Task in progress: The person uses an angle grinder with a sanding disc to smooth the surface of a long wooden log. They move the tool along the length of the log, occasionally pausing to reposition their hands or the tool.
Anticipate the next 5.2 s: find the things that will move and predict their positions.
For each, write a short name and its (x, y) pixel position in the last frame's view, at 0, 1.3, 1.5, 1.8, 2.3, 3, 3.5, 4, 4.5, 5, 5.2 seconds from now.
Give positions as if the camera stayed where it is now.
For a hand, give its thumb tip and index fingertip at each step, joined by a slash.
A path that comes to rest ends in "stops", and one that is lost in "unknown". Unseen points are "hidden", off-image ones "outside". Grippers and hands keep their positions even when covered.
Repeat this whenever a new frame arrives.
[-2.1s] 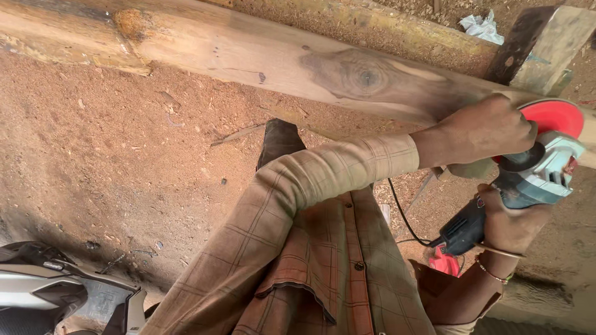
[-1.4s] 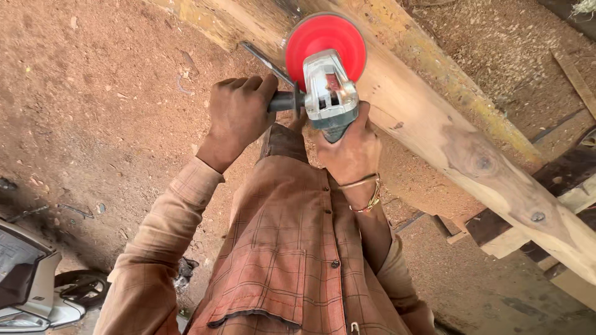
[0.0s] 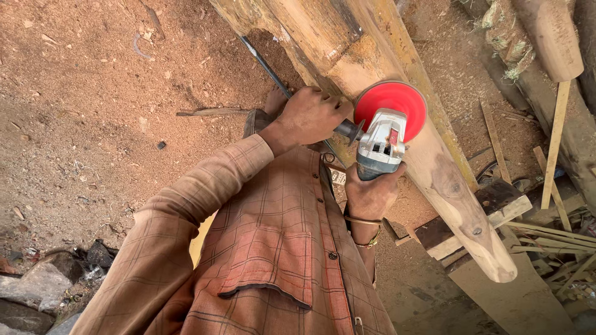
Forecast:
angle grinder with red sanding disc: (382, 144) (353, 129) (377, 135) (368, 110) (376, 115) (372, 114) (388, 97) (392, 101) (442, 234) (402, 183) (370, 144)
left hand: (334, 116)/(341, 102) (306, 109)/(315, 91) (326, 115)/(330, 101) (317, 101)/(317, 83) (319, 99)/(326, 78) (319, 93)/(325, 84) (326, 88)/(333, 76) (326, 91)/(336, 75) (422, 196)/(421, 193) (375, 153)/(379, 147) (341, 132)/(346, 124)
right hand: (356, 161)/(394, 155) (335, 153)/(376, 142) (350, 157)/(385, 151) (345, 137)/(378, 131) (348, 139)/(384, 131) (349, 140)/(382, 132) (363, 133)/(397, 115) (367, 132)/(403, 117) (415, 235)/(437, 235) (381, 183)/(410, 188) (349, 166)/(383, 164)

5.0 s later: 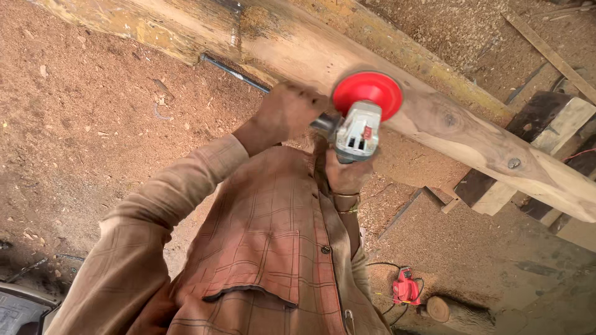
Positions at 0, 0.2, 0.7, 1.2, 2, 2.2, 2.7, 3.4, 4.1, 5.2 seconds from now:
angle grinder with red sanding disc: (358, 132) (295, 103) (407, 168) (248, 79) (520, 184) (515, 185) (476, 211) (471, 193) (510, 217) (525, 216)
left hand: (313, 111)/(314, 104) (256, 102)/(254, 92) (383, 140)/(378, 140) (203, 80)/(199, 66) (501, 132)/(505, 132) (479, 135)/(488, 132) (463, 185)/(472, 179) (462, 185)/(474, 178) (504, 202)/(519, 197) (513, 195)/(533, 188)
right hand: (339, 141)/(371, 134) (290, 134)/(323, 119) (373, 170)/(408, 173) (248, 117)/(281, 97) (490, 194)/(508, 199) (480, 197)/(500, 193) (443, 217)/(466, 218) (448, 205)/(481, 206) (487, 222)/(519, 218) (487, 219)/(518, 218)

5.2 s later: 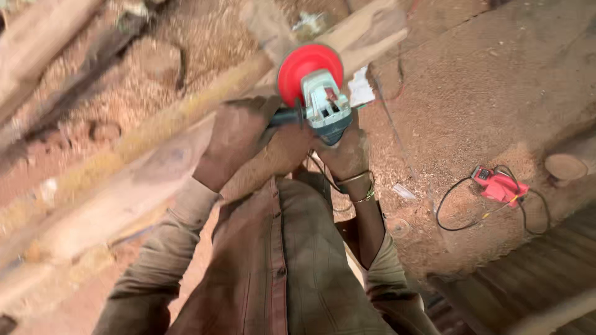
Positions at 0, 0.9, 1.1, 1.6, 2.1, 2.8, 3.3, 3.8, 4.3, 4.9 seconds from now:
angle grinder with red sanding disc: (326, 105) (319, 107) (280, 136) (199, 200) (196, 203) (49, 281) (59, 273) (74, 269) (76, 272) (133, 252)
long partly sanded wooden log: (56, 237) (86, 229) (104, 205) (105, 214) (124, 202) (135, 187) stops
left hand: (276, 122)/(273, 105) (71, 276)/(91, 247) (76, 261)/(81, 229) (69, 267)/(77, 235) (66, 269)/(104, 235) (58, 311)/(29, 311) (68, 295)/(62, 291) (84, 292)/(80, 292) (85, 297)/(75, 295) (114, 271)/(104, 258)
right hand: (313, 139)/(341, 101) (307, 127)/(326, 105) (267, 157)/(286, 131) (199, 223)/(210, 197) (195, 230)/(203, 201) (84, 292)/(70, 267) (85, 293)/(72, 266) (98, 290)/(85, 265) (97, 290)/(86, 268) (140, 268)/(139, 249)

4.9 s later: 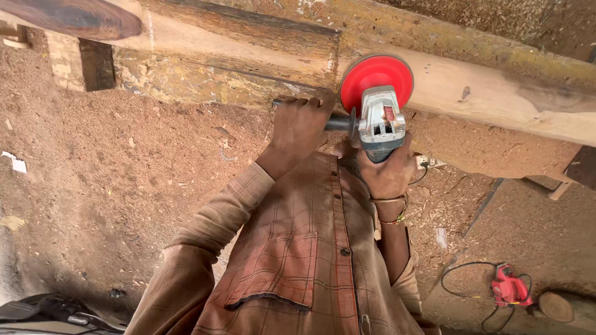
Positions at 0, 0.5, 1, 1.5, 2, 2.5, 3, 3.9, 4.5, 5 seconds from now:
angle grinder with red sanding disc: (381, 126) (396, 129) (404, 129) (398, 116) (396, 109) (378, 97) (366, 95) (367, 74) (369, 71) (332, 61)
left hand: (319, 124)/(327, 104) (337, 119)/(341, 110) (339, 118)/(347, 108) (331, 112)/(340, 101) (328, 110)/(332, 98) (321, 108)/(322, 84) (308, 109)/(314, 82) (308, 101)/(311, 82) (306, 94)/(308, 69) (280, 89)/(276, 66)
right hand: (363, 144)/(395, 129) (374, 145)/(412, 133) (379, 146)/(420, 129) (378, 141)/(411, 127) (376, 135)/(408, 122) (367, 126)/(398, 108) (359, 120)/(387, 92) (361, 109)/(391, 80) (356, 109)/(388, 73) (328, 100)/(359, 66)

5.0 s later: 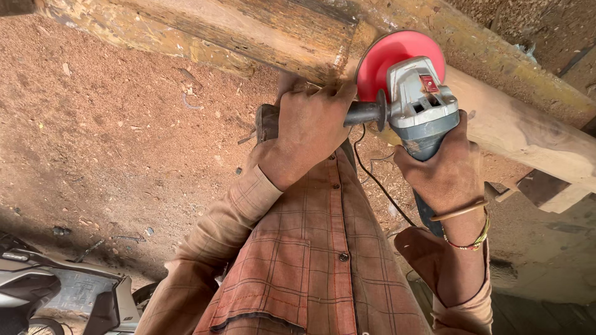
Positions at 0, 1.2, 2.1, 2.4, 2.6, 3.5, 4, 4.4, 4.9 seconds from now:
angle grinder with red sanding disc: (421, 105) (429, 107) (420, 133) (422, 139) (423, 146) (468, 177) (416, 148) (449, 154) (441, 109)
left hand: (343, 113)/(348, 87) (344, 109)/(357, 79) (343, 125)/(358, 103) (343, 131)/(357, 112) (345, 132)/(360, 114) (398, 144)/(416, 129) (355, 139)/(364, 132) (381, 133)/(392, 127) (365, 115)/(374, 98)
right hand: (400, 147)/(446, 118) (404, 151)/(453, 123) (394, 167)/(435, 149) (394, 170)/(435, 152) (397, 173)/(437, 159) (428, 190)/(472, 183) (395, 168)/(429, 160) (414, 177)/(454, 162) (409, 150)/(452, 121)

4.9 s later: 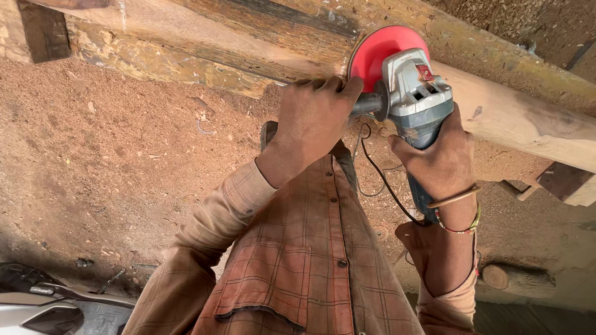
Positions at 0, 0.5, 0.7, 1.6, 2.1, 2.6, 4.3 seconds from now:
angle grinder with red sanding disc: (416, 93) (393, 134) (401, 138) (496, 175) (363, 144) (398, 150) outside
left hand: (342, 109)/(347, 90) (326, 145)/(330, 134) (333, 146)/(339, 132) (461, 149)/(459, 147) (304, 138)/(301, 134) (343, 138)/(345, 128) unknown
right hand: (392, 139)/(432, 105) (374, 166)/(409, 147) (377, 170)/(414, 148) (448, 180)/(497, 180) (344, 161)/(377, 145) (372, 169)/(409, 160) (590, 216)/outside

